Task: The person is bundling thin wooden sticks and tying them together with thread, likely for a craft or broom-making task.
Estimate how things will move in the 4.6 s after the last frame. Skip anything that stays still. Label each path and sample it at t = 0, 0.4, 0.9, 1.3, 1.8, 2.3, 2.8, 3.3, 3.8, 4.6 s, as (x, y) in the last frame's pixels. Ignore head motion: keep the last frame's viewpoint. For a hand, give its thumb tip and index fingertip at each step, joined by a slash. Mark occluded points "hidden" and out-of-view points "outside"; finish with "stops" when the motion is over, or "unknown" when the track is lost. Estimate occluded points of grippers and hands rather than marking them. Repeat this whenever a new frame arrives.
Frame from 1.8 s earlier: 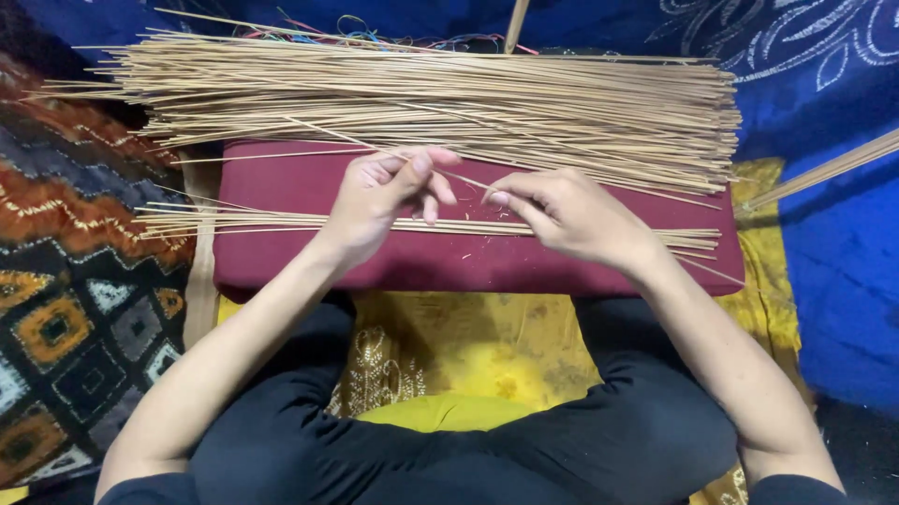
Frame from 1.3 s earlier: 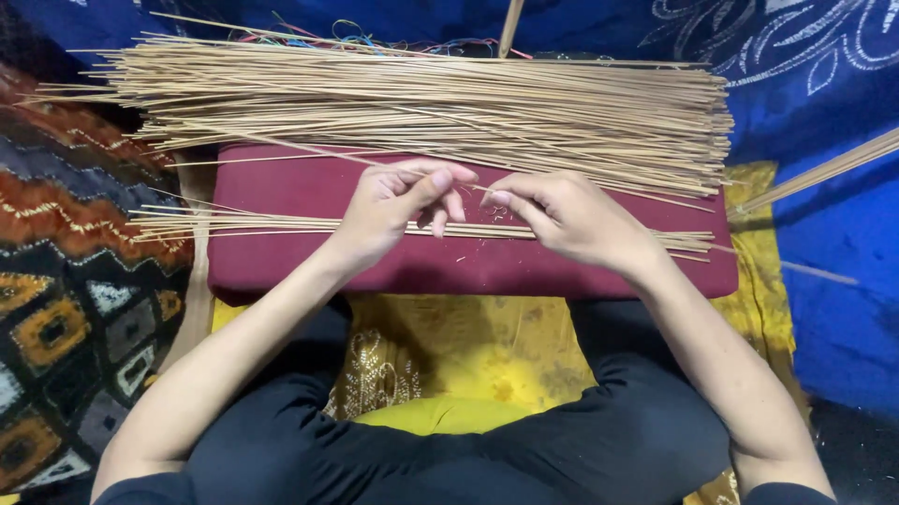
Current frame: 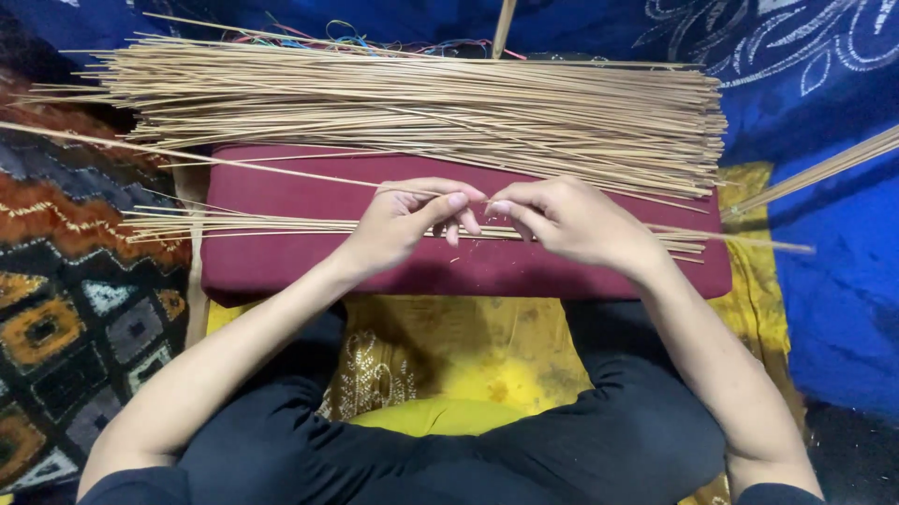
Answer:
single thin wooden stick: (407, 191) (319, 171) (301, 113) (288, 126) (278, 153) (278, 188) (277, 196) (264, 217) (264, 211) (226, 227)
left hand: (464, 198)/(481, 194) (468, 195)/(483, 193) (441, 161)/(459, 162) (441, 159)/(458, 154) (463, 201)/(484, 199) (459, 192)/(486, 187) (473, 198)/(485, 194) (474, 216)/(471, 216) (477, 207)/(479, 207) (491, 210)/(476, 206)
right hand: (508, 208)/(500, 229) (497, 211)/(502, 234) (504, 202)/(501, 222) (516, 188)/(506, 204) (517, 192)/(533, 217) (526, 202)/(547, 227) (527, 207)/(552, 231) (522, 216)/(546, 235) (543, 209)/(537, 220) (541, 207)/(543, 228)

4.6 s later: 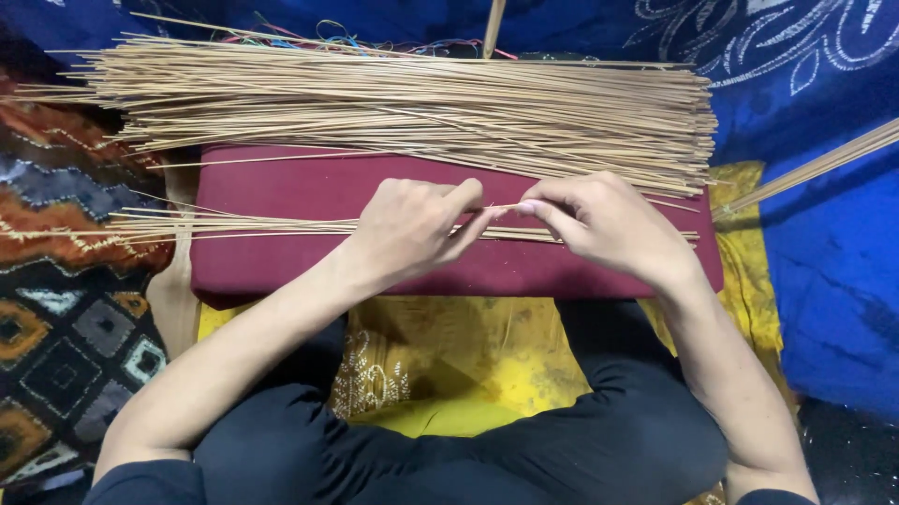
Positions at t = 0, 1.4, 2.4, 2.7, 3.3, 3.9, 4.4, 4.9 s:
single thin wooden stick: (218, 229) (185, 213) (169, 214) (172, 213) (173, 210) (172, 229) (171, 222) (173, 209)
left hand: (485, 210)/(469, 206) (488, 216)/(490, 214) (480, 214)/(481, 214) (488, 213)/(485, 213) (488, 219)/(486, 216) (487, 217)/(484, 212) (495, 222)/(492, 217) (497, 224)/(489, 218)
right hand: (535, 207)/(537, 228) (549, 215)/(549, 241) (563, 194)/(566, 216) (552, 192)/(560, 230) (542, 218)/(540, 228) (545, 209)/(546, 236) (540, 213)/(549, 245) (541, 224)/(548, 243)

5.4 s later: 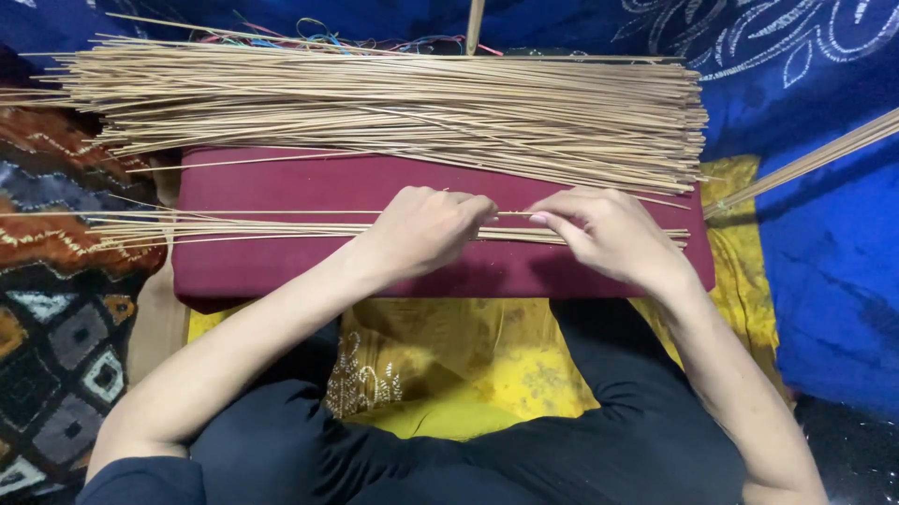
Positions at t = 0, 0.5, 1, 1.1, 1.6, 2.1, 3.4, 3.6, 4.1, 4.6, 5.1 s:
single thin wooden stick: (183, 212) (202, 223) (232, 235) (239, 253) (247, 246) (274, 224) (395, 218) (424, 221) (438, 223) (442, 214) (450, 225)
left hand: (471, 218)/(481, 216) (472, 223)/(479, 221) (464, 221)/(465, 224) (474, 233)/(476, 237) (480, 235)/(476, 235) (487, 250)/(483, 252) (459, 225)/(463, 231) (473, 235)/(461, 240) (475, 225)/(486, 222) (454, 219)/(467, 220) (437, 238)/(447, 238)
right hand: (550, 220)/(535, 222) (538, 228)/(523, 225) (534, 225)/(519, 229) (523, 233)/(506, 238) (523, 240)/(507, 244) (528, 249)/(519, 263) (541, 228)/(520, 227) (535, 229)/(514, 229) (520, 237)/(508, 229) (526, 224)/(505, 217) (512, 241)/(489, 235)

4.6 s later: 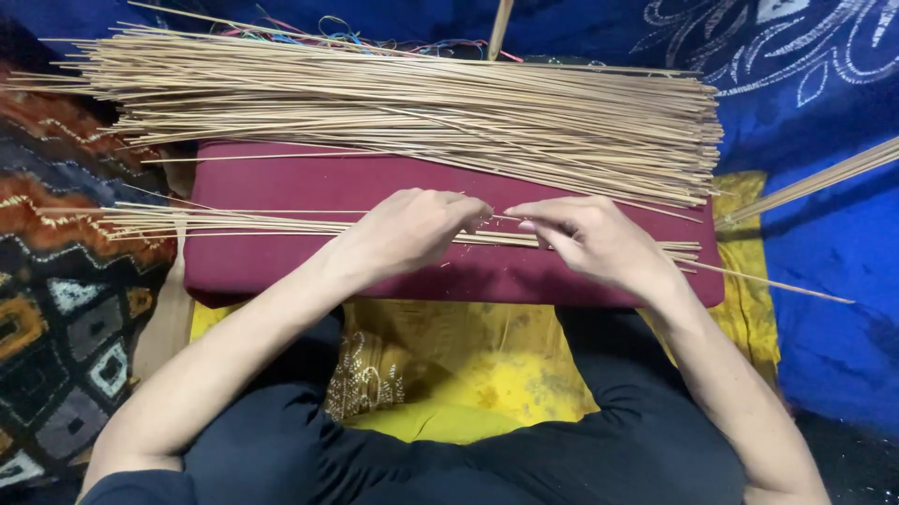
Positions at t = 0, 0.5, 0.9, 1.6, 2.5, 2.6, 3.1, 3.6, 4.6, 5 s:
single thin wooden stick: (449, 213) (456, 224) (468, 222) (494, 219) (522, 238) (522, 234) (529, 234) (536, 234) (584, 240) (613, 233)
left hand: (461, 218)/(474, 219) (443, 237)/(453, 237) (463, 224)/(459, 229) (437, 218)/(446, 222) (450, 231)/(460, 237) (454, 227)/(454, 234) (474, 229)/(470, 233) (471, 218)/(465, 218) (449, 215)/(434, 212) (443, 221)/(442, 227)
right hand: (534, 226)/(512, 218) (518, 242)/(495, 235) (522, 234)/(502, 223) (525, 229)/(508, 231) (514, 237)/(495, 246) (518, 229)/(497, 237) (518, 232)/(498, 237) (511, 241)/(508, 238) (524, 228)/(500, 227) (516, 225)/(492, 223)

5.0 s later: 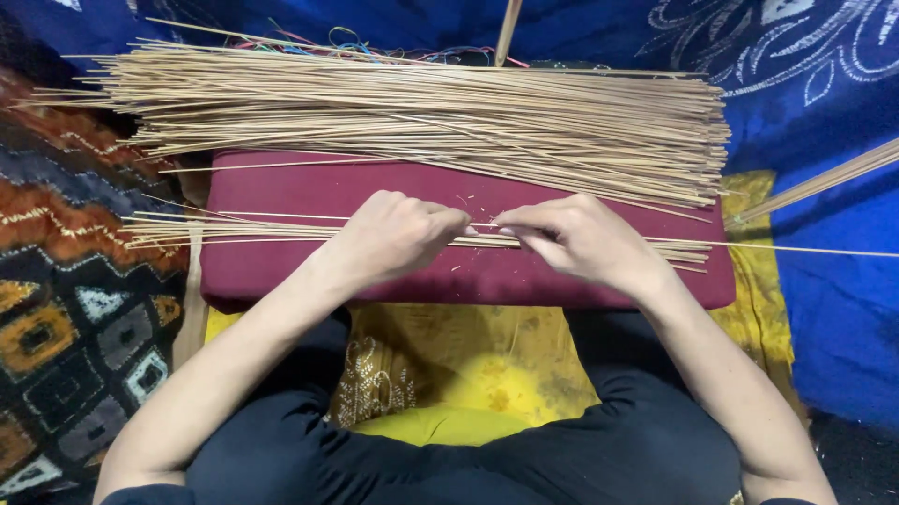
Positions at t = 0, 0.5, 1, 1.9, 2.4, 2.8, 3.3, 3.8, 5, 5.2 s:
single thin wooden stick: (618, 236) (647, 240) (682, 257) (715, 212) (715, 208) (702, 218) (623, 226) (589, 230) (440, 203) (389, 182)
left hand: (451, 226)/(450, 232) (438, 219)/(464, 214) (435, 235)/(444, 249) (400, 223)/(409, 234) (413, 233)/(418, 251) (389, 231)/(396, 244) (354, 220)/(375, 203) (376, 190)/(387, 174) (437, 200)/(455, 197) (413, 174)/(430, 172)
right hand: (522, 229)/(498, 227) (530, 223)/(504, 224) (507, 239)/(490, 242) (498, 218)/(494, 225) (483, 226)/(481, 236) (473, 216)/(466, 226) (465, 196)/(443, 200) (454, 202)/(429, 204) (506, 209)/(491, 213) (534, 191)/(515, 193)

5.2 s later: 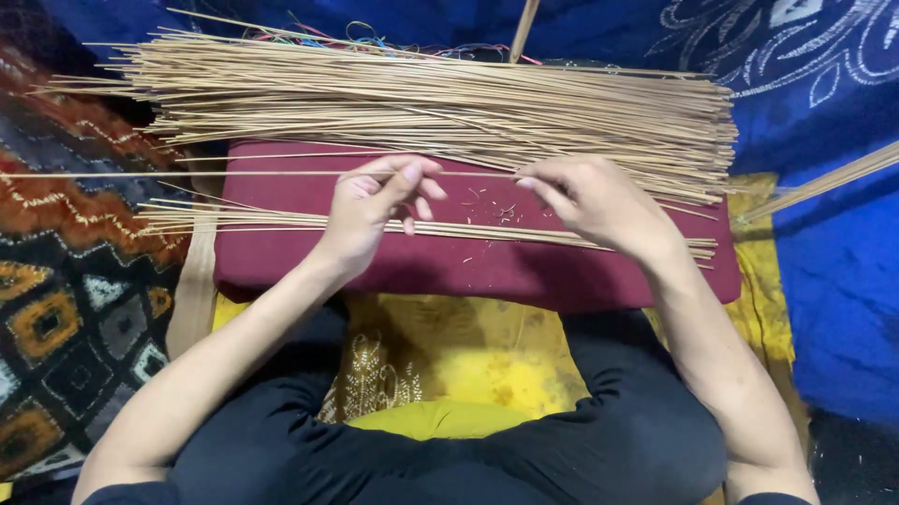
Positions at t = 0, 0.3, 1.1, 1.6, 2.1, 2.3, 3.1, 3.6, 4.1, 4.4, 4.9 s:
single thin wooden stick: (393, 173) (359, 201) (340, 183) (314, 156) (299, 203) (298, 164) (279, 211) (273, 151) (261, 203) (245, 206) (235, 189)
left hand: (417, 165)/(434, 163) (459, 196)/(475, 194) (472, 190)/(489, 191) (466, 179)/(485, 180) (487, 205)/(506, 208) (458, 171)/(479, 171) (493, 211)/(512, 216) (485, 225)/(506, 227) (464, 207)/(502, 193) (464, 200)/(495, 191) (479, 209)/(490, 200)
right hand: (538, 183)/(518, 185) (512, 199)/(496, 199) (526, 203)/(508, 203) (525, 206)/(510, 212) (511, 216)/(518, 233) (542, 193)/(519, 195) (517, 219)/(502, 226) (548, 205)/(531, 213) (561, 213)/(538, 221) (577, 193)/(571, 219) (574, 213)/(563, 209)

